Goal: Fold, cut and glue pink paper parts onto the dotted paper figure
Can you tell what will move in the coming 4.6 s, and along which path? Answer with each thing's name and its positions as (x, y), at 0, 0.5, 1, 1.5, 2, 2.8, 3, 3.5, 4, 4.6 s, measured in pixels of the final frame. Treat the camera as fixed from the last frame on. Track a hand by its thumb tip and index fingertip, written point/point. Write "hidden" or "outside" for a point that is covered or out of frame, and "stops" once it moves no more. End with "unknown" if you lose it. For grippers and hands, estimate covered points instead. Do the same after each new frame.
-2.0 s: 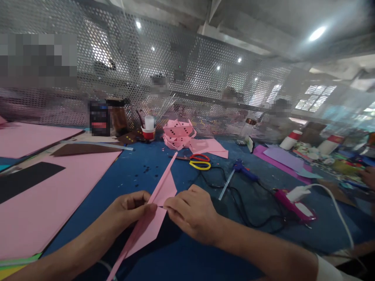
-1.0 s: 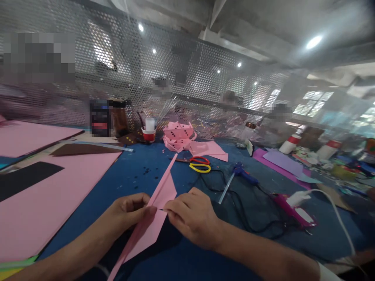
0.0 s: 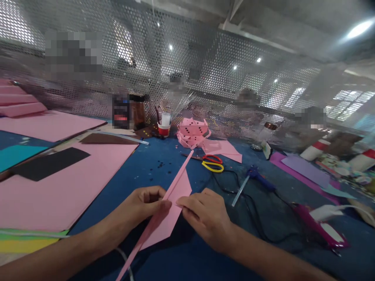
folded pink paper piece: (171, 201) (169, 202) (167, 203) (170, 205) (172, 209) stops
left hand: (172, 203)/(164, 209) (173, 204)/(165, 209) (175, 205)/(169, 208) (173, 209)/(172, 208) (168, 206)/(174, 200) (161, 218)/(169, 219) (162, 218)/(172, 219) (161, 215)/(177, 216) (155, 218)/(172, 217) (152, 221)/(173, 217)
right hand: (181, 208)/(176, 205) (180, 207)/(176, 206) (180, 206)/(176, 206) (183, 207)/(178, 208) (182, 210)/(180, 210) (184, 208)/(184, 212) stops

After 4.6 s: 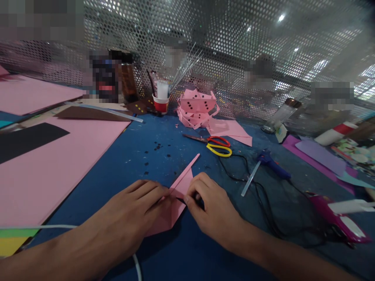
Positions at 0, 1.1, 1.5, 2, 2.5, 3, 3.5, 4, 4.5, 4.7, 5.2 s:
left hand: (150, 211)/(174, 206) (153, 212)/(175, 205) (155, 211)/(176, 206) (152, 213)/(174, 208) (155, 213)/(176, 207) (154, 215)/(175, 208) (153, 214)/(177, 208) (149, 212)/(174, 207) (146, 212)/(171, 207) (142, 213)/(172, 206) (167, 216)/(173, 210)
right hand: (190, 195)/(189, 202) (192, 195)/(189, 199) (192, 196)/(189, 200) (192, 196)/(188, 197) (188, 194)/(187, 195) (193, 198)/(187, 195) (195, 199)/(187, 196) (194, 198)/(186, 197) (193, 199)/(186, 196) (193, 199)/(186, 197) (188, 179)/(180, 176)

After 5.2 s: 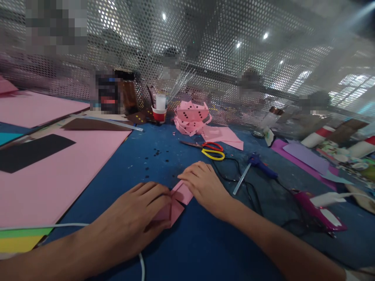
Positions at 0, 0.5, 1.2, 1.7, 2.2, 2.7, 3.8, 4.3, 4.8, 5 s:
folded pink paper piece: (178, 198) (185, 194) (188, 200) (188, 199) (188, 202) (186, 203) stops
left hand: (166, 214)/(172, 209) (165, 204)/(175, 203) (177, 208)/(175, 210) (178, 203)/(175, 210) (180, 206)/(178, 210) (176, 198)/(177, 205) (173, 199)/(173, 205) (173, 198)/(172, 205) (175, 202)/(183, 203) (172, 206)/(182, 204)
right hand: (186, 181)/(178, 178) (209, 185)/(203, 189) (195, 195)/(190, 198) (194, 193)/(188, 196) (194, 194)/(189, 197) (188, 195)/(187, 197) stops

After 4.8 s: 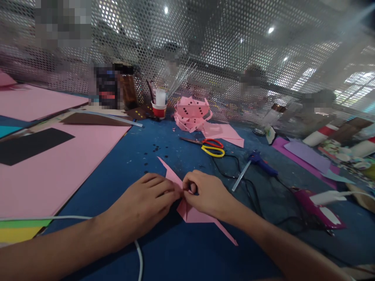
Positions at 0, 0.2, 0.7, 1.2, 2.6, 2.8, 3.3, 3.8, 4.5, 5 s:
left hand: (173, 197)/(181, 198) (171, 201)/(180, 200) (169, 203)/(180, 199) (164, 204)/(177, 201) (155, 206)/(178, 201) (154, 205)/(179, 200) (155, 205)/(179, 201) (157, 205)/(181, 203) stops

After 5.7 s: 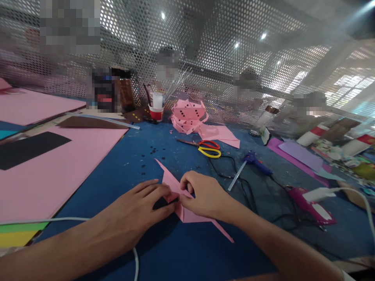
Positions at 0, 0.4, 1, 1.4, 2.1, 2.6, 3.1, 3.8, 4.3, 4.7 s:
folded pink paper piece: (182, 201) (182, 201) (181, 201) (182, 201) (182, 201) (182, 201) (182, 200) (183, 199) (183, 198) (188, 191)
left hand: (153, 209)/(178, 207) (152, 209)/(179, 207) (151, 212)/(180, 208) (148, 214)/(182, 207) (158, 220)/(179, 209) (155, 227)/(179, 210) (146, 225)/(180, 210) (145, 223)/(181, 209) (147, 216)/(176, 213) (154, 194)/(169, 187)
right hand: (185, 196)/(183, 190) (183, 197)/(183, 190) (182, 197)/(183, 190) (185, 200)/(183, 190) (185, 192)/(183, 190) (187, 193)/(183, 190) (187, 191)/(184, 189) (186, 187)/(183, 188) (187, 195)/(191, 192) (193, 185)/(195, 189)

